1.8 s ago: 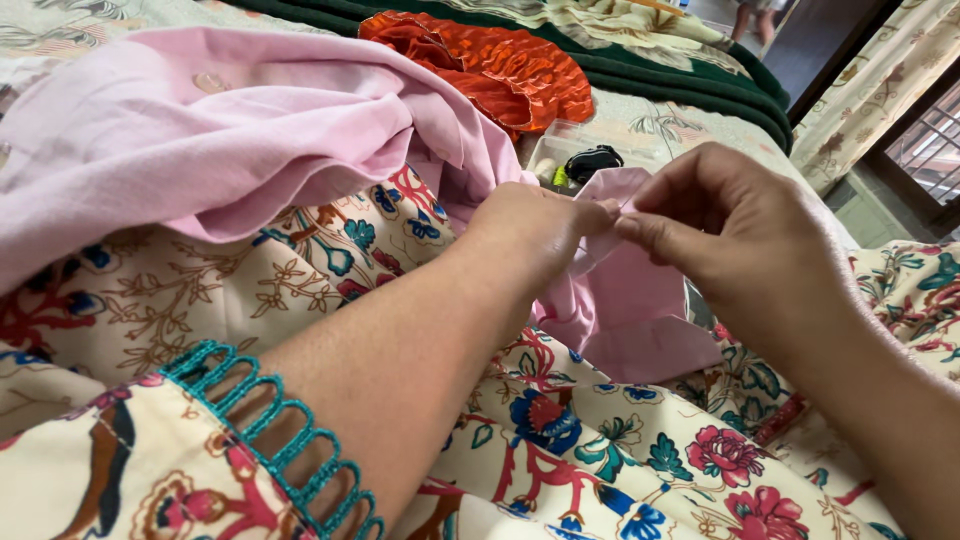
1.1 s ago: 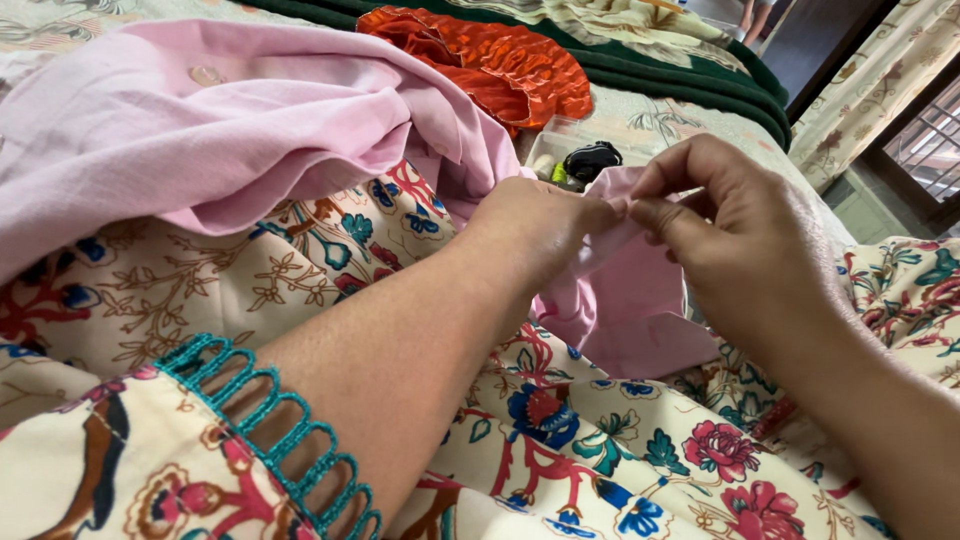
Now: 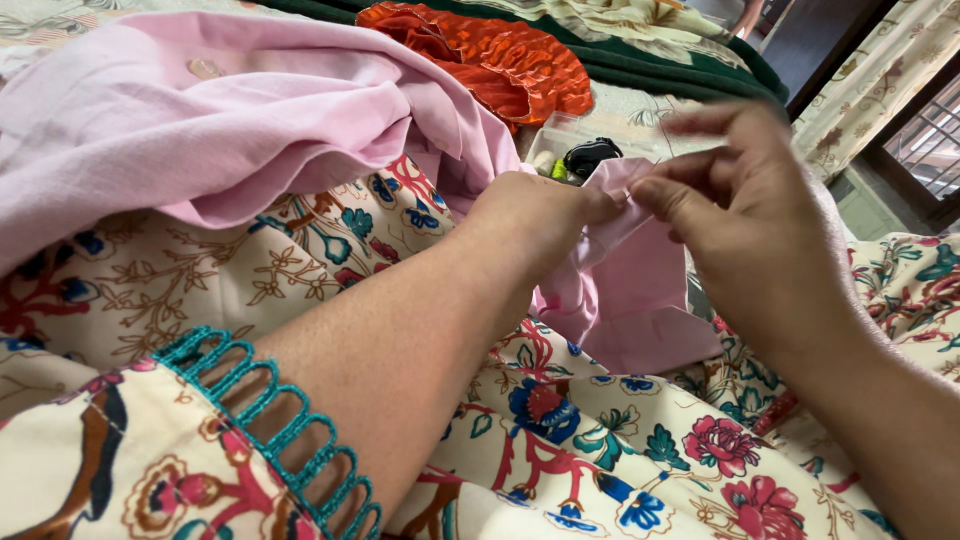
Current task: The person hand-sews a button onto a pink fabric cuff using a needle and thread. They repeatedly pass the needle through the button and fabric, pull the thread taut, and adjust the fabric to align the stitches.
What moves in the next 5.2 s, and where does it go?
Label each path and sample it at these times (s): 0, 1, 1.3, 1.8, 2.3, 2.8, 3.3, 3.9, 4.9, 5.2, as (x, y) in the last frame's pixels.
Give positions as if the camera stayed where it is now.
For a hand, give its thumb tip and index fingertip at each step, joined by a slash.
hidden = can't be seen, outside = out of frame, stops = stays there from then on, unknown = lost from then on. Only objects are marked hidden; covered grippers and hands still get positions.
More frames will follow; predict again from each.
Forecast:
sewing needle with thread: (629, 191) (625, 196) (663, 176) (657, 182) (652, 187) (647, 191) (651, 193) (657, 192) (651, 204) (653, 203)
left hand: (619, 195)/(606, 238) (625, 195)/(612, 240) (613, 212)/(597, 254) (587, 278)/(589, 224) (595, 195)/(574, 239) (604, 193)/(594, 233) (620, 194)/(608, 232) (625, 193)/(610, 227) (631, 203)/(614, 243) (628, 205)/(615, 245)
right hand: (645, 186)/(662, 143) (638, 183)/(639, 182) (718, 130)/(718, 124) outside/(910, 93) (802, 102)/(789, 95) (674, 193)/(661, 188) (690, 186)/(679, 178) (698, 183)/(686, 176) (669, 204)/(654, 205) (669, 201)/(653, 195)

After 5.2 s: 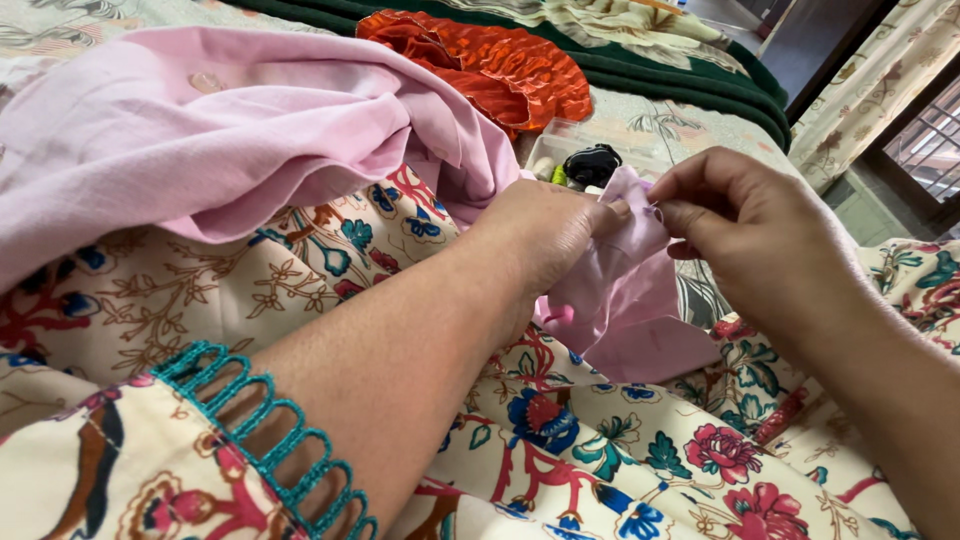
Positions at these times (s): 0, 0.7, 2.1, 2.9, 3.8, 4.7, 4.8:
pink shirt with buttoned cuff: (624, 272) (625, 270) (620, 268) (601, 260) (593, 252) (619, 263) (619, 264)
sewing needle with thread: (653, 207) (656, 191) (673, 175) (671, 152) (630, 246) (641, 196) (640, 197)
left hand: (628, 209)/(615, 249) (635, 195)/(631, 226) (598, 190)/(589, 221) (587, 180)/(584, 208) (580, 166)/(576, 190) (613, 194)/(613, 227) (620, 194)/(618, 229)
right hand: (669, 205)/(653, 199) (674, 190)/(662, 183) (760, 127)/(751, 137) (675, 192)/(662, 219) (621, 261)/(624, 288) (663, 205)/(658, 198) (663, 206)/(658, 197)

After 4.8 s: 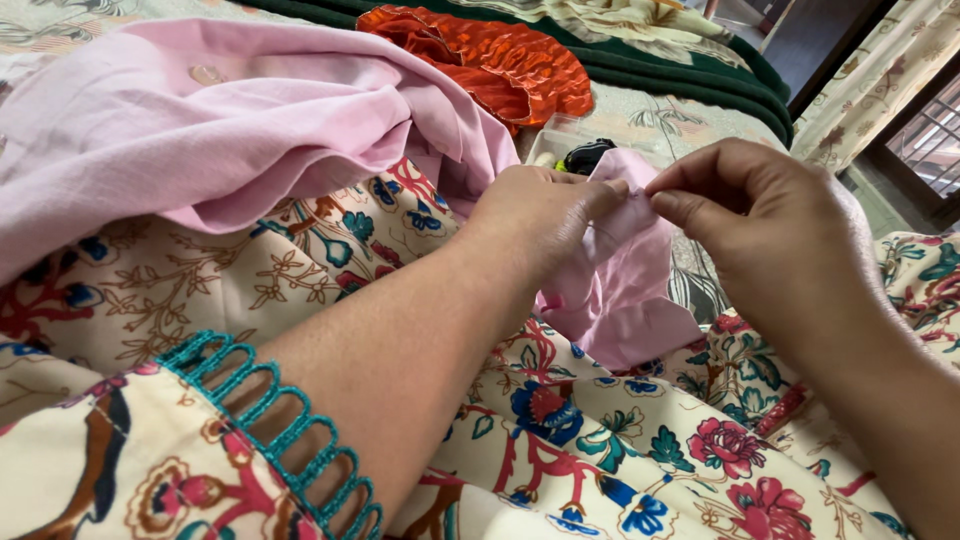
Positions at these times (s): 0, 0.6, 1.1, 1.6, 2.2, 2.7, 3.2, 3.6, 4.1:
sewing needle with thread: (641, 192) (643, 201) (649, 203) (635, 199) (774, 133) (666, 164) (669, 161) hidden hidden
left hand: (621, 189)/(618, 224) (631, 194)/(619, 228) (633, 203)/(624, 226) (633, 203)/(625, 219) (608, 192)/(606, 220) (576, 166)/(594, 194) (585, 170)/(599, 201) (581, 185)/(562, 219) (592, 188)/(570, 210)
right hand: (663, 201)/(659, 193) (664, 215)/(655, 202) (664, 217)/(654, 205) (645, 207)/(642, 196) (798, 119)/(785, 127) (678, 211)/(675, 202) (676, 170)/(652, 144) (889, 70)/(884, 59) outside/(934, 38)

